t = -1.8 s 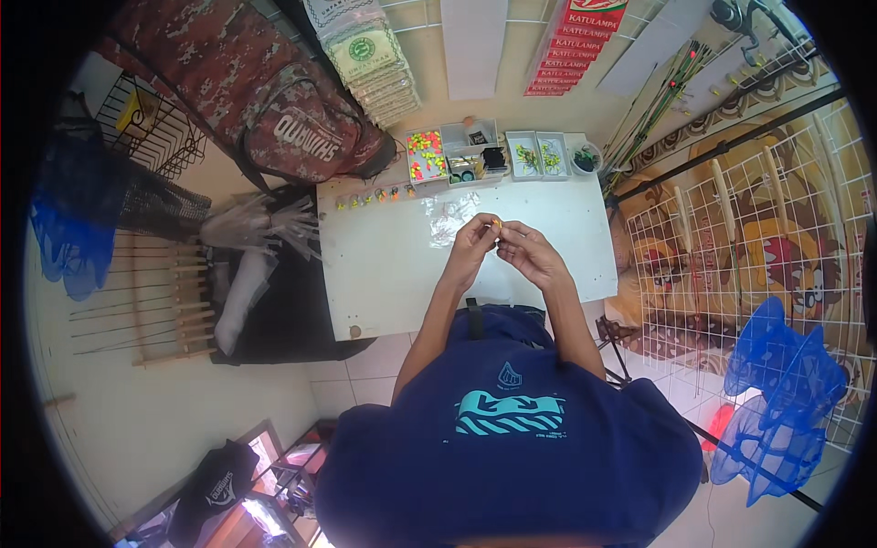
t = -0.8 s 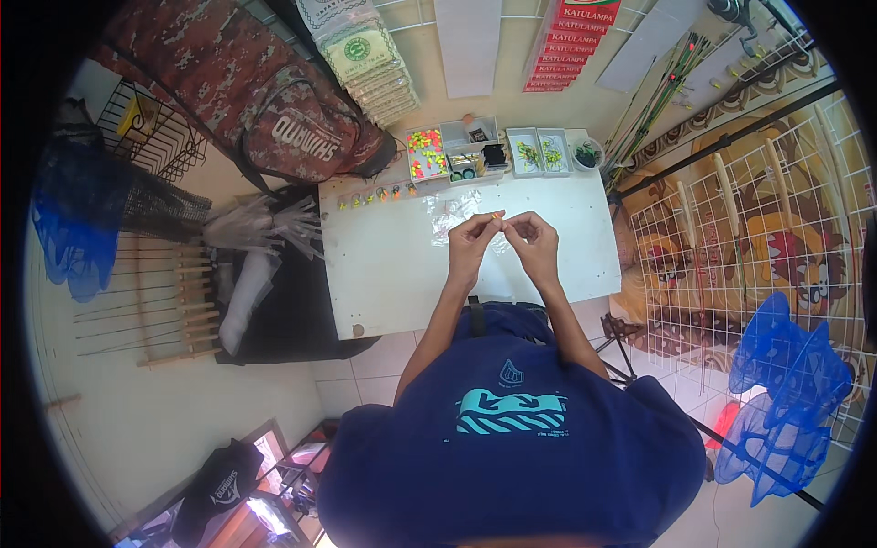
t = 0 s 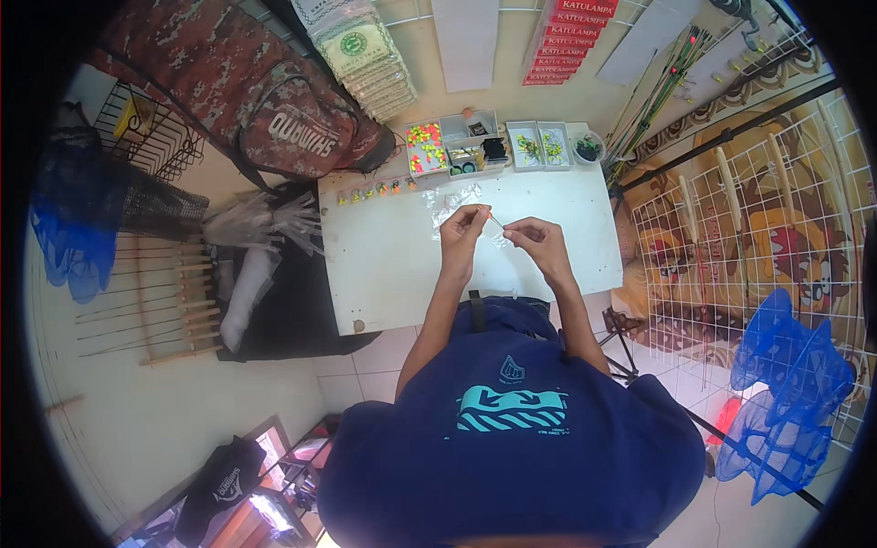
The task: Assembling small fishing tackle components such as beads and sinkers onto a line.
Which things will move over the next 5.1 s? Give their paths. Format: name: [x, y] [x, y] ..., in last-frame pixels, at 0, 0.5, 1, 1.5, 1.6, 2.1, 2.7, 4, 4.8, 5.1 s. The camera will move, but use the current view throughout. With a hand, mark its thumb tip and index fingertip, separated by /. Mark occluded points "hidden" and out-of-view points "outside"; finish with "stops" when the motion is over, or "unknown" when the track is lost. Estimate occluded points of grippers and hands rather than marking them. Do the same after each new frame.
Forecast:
orange and yellow bead rig on line: [491, 215] [487, 212] [498, 186] [509, 181] [502, 186] [497, 222] [497, 227] [496, 223] [506, 229] [507, 232]
left hand: [486, 213]/[489, 211] [477, 210]/[483, 208] [501, 193]/[501, 171] [505, 199]/[502, 192] [497, 205]/[492, 200] [495, 225]/[481, 214] [494, 226]/[486, 199] [485, 216]/[479, 192] [501, 237]/[499, 228] [501, 236]/[497, 232]
right hand: [508, 234]/[507, 231] [525, 204]/[523, 197] [516, 191]/[512, 182] [517, 172]/[514, 162] [513, 173]/[515, 164] [505, 225]/[497, 227] [503, 230]/[504, 228] [509, 233]/[523, 220] [514, 232]/[515, 226] [516, 235]/[515, 230]

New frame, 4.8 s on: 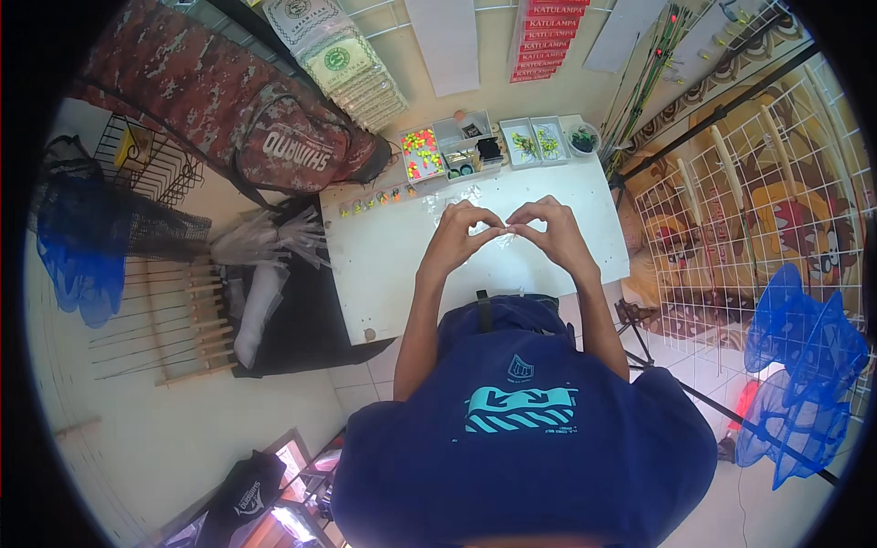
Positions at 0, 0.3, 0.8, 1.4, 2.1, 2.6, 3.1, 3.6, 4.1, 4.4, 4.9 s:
orange and yellow bead rig on line: [506, 227] [507, 231] [505, 244] [508, 248] [566, 248] [570, 239] [558, 230] [559, 238] [559, 230] [552, 217] [544, 220]
small clear plastic bag: [503, 241] [503, 241] hidden hidden hidden hidden [505, 233] [508, 234] [514, 226] [527, 220] [532, 221]
left hand: [501, 235]/[499, 227] [501, 235]/[497, 231] [497, 224]/[495, 210] [501, 227]/[495, 211] [519, 240]/[504, 223] [516, 241]/[508, 227] [512, 242]/[498, 224] [511, 241]/[501, 229] [523, 235]/[515, 219] [529, 232]/[522, 213] [532, 235]/[525, 214]
right hand: [514, 230]/[514, 223] [516, 232]/[515, 228] [507, 235]/[503, 227] [504, 237]/[504, 235] [567, 250]/[569, 249] [571, 243]/[573, 242] [559, 235]/[561, 233] [560, 242]/[562, 241] [561, 234]/[561, 234] [559, 220]/[560, 219] [552, 221]/[553, 222]

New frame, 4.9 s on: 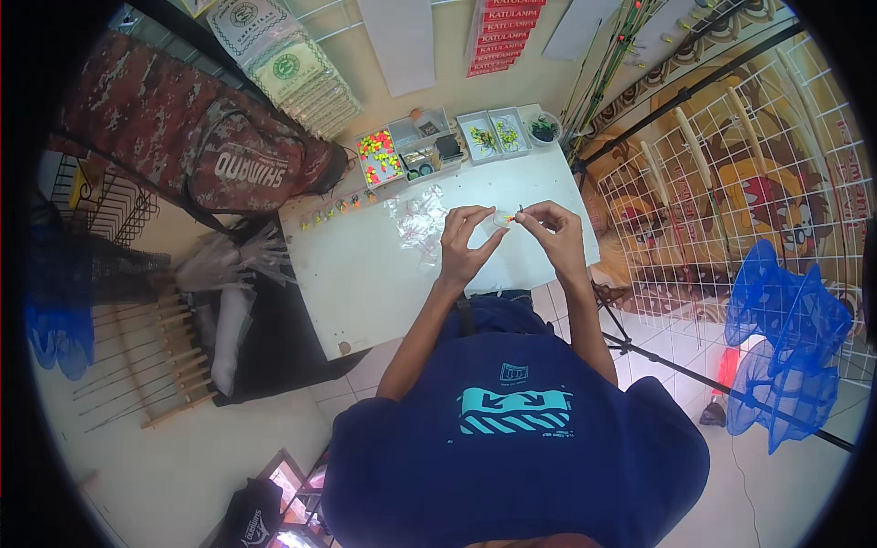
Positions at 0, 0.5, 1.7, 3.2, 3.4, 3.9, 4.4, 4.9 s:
orange and yellow bead rig on line: [511, 216] [511, 217] [506, 223] [500, 227] [496, 230] stops
right hand: [520, 217]/[521, 217] [520, 215]/[521, 214] [513, 224]/[514, 222] [526, 238]/[510, 227] [524, 239]/[507, 228] [528, 235]/[513, 226] [523, 237]/[505, 229] [510, 224]/[515, 214]

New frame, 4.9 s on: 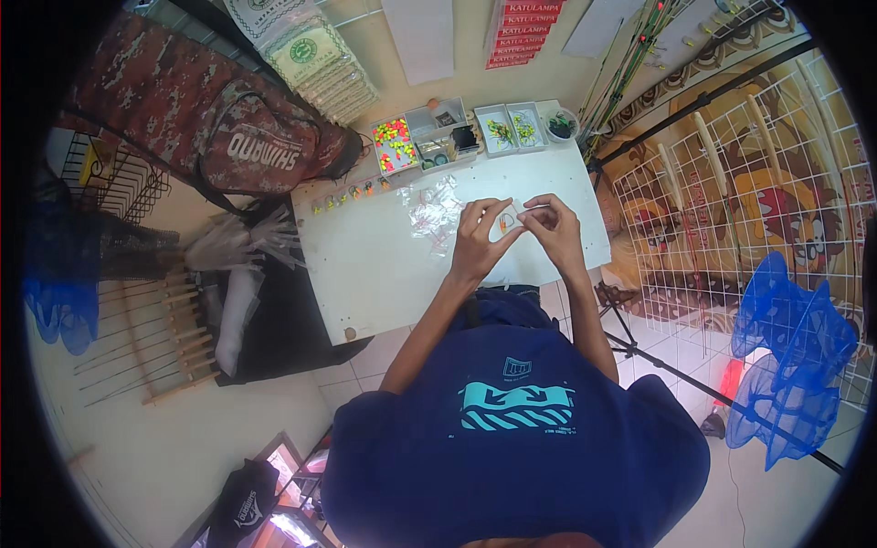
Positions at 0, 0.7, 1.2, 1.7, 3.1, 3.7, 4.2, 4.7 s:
orange and yellow bead rig on line: [504, 225] [481, 234] [430, 238] [392, 220] [389, 209] stops
small clear plastic bag: [508, 221] [480, 230] [428, 233] [391, 216] [388, 204] stops
left hand: [517, 229]/[509, 203] [472, 223]/[471, 224] [420, 224]/[419, 224] [386, 211]/[381, 207] [429, 240]/[420, 227] [431, 239]/[426, 232] [464, 248]/[458, 240] [476, 256]/[477, 256]
right hand: [522, 218]/[527, 209] [481, 220]/[484, 206] [430, 220]/[429, 209] [410, 236]/[402, 210] [472, 233]/[474, 214] [460, 250]/[461, 230] [470, 241]/[472, 237] [480, 258]/[480, 251]

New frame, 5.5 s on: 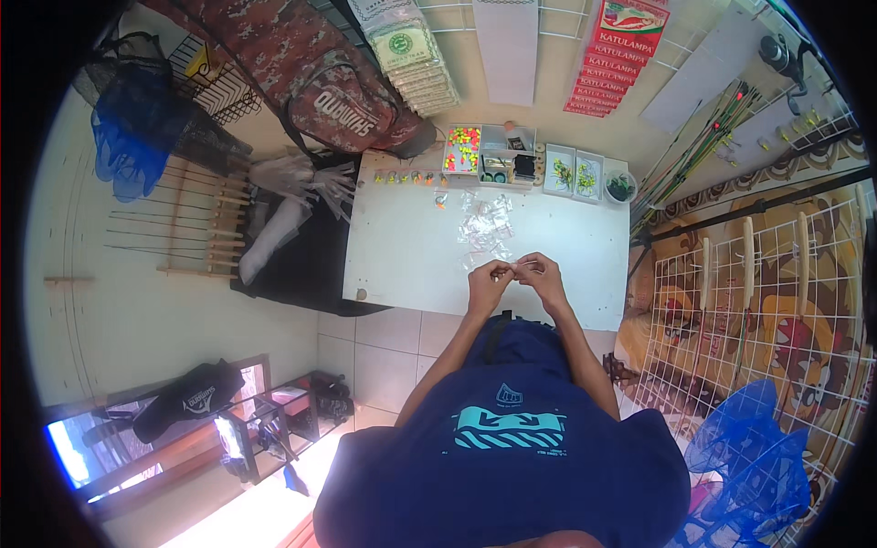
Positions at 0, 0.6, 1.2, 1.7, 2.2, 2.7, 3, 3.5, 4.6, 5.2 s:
small clear plastic bag: [515, 269] [521, 274] [522, 269] [525, 260] [526, 257] [530, 255] [520, 253] [526, 255] [535, 245] [535, 245]
left hand: [514, 269]/[511, 270] [523, 280]/[515, 274] [524, 275]/[515, 266] [522, 266]/[518, 255] [527, 271]/[524, 243] [530, 267]/[526, 248] [520, 256]/[515, 244] [533, 264]/[528, 248] [491, 294]/[479, 278] [501, 272]/[490, 257]
right hand: [515, 265]/[517, 266] [524, 273]/[521, 270] [523, 269]/[527, 266] [526, 260]/[531, 258] [527, 256]/[528, 250] [529, 255]/[530, 251] [538, 253]/[529, 247] [578, 249]/[573, 243] [559, 182]/[561, 180] [565, 164]/[565, 162]

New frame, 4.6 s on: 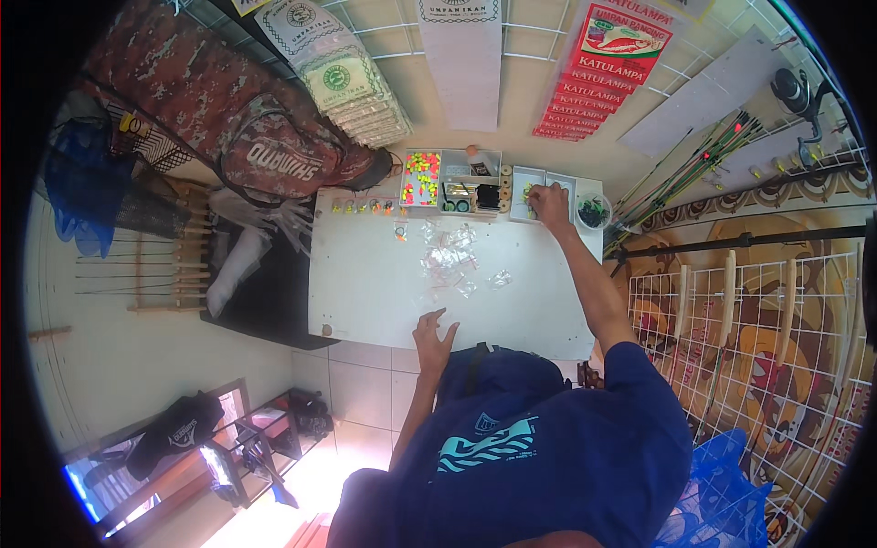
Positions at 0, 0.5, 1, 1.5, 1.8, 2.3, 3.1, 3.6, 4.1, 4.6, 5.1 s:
small tackle piece with thin line: [530, 200] [540, 190] [525, 194] [545, 203] [520, 232] [510, 262] [459, 267] [456, 272] [462, 265] [477, 244] [479, 254]
small yellow-green bead piece: hidden hidden hidden hidden hidden hidden hidden [528, 187] [539, 170] [497, 217] [481, 247]
left hand: [458, 326]/[444, 310] [466, 306]/[455, 290] [506, 235]/[495, 213] [508, 243]/[506, 239] [499, 254]/[497, 241] [506, 265]/[509, 258] [460, 270]/[454, 265] [454, 275]/[448, 271] [460, 268]/[455, 264] [478, 250]/[472, 239] [482, 254]/[479, 240]
right hand: [529, 201]/[531, 199] [535, 183]/[536, 180] [532, 189]/[532, 186] [552, 203]/[550, 200] [529, 242]/[526, 234] [511, 268]/[512, 264] [524, 188]/[523, 187] [525, 190]/[525, 187] [540, 168]/[539, 166] [506, 222]/[502, 213] [490, 256]/[489, 250]

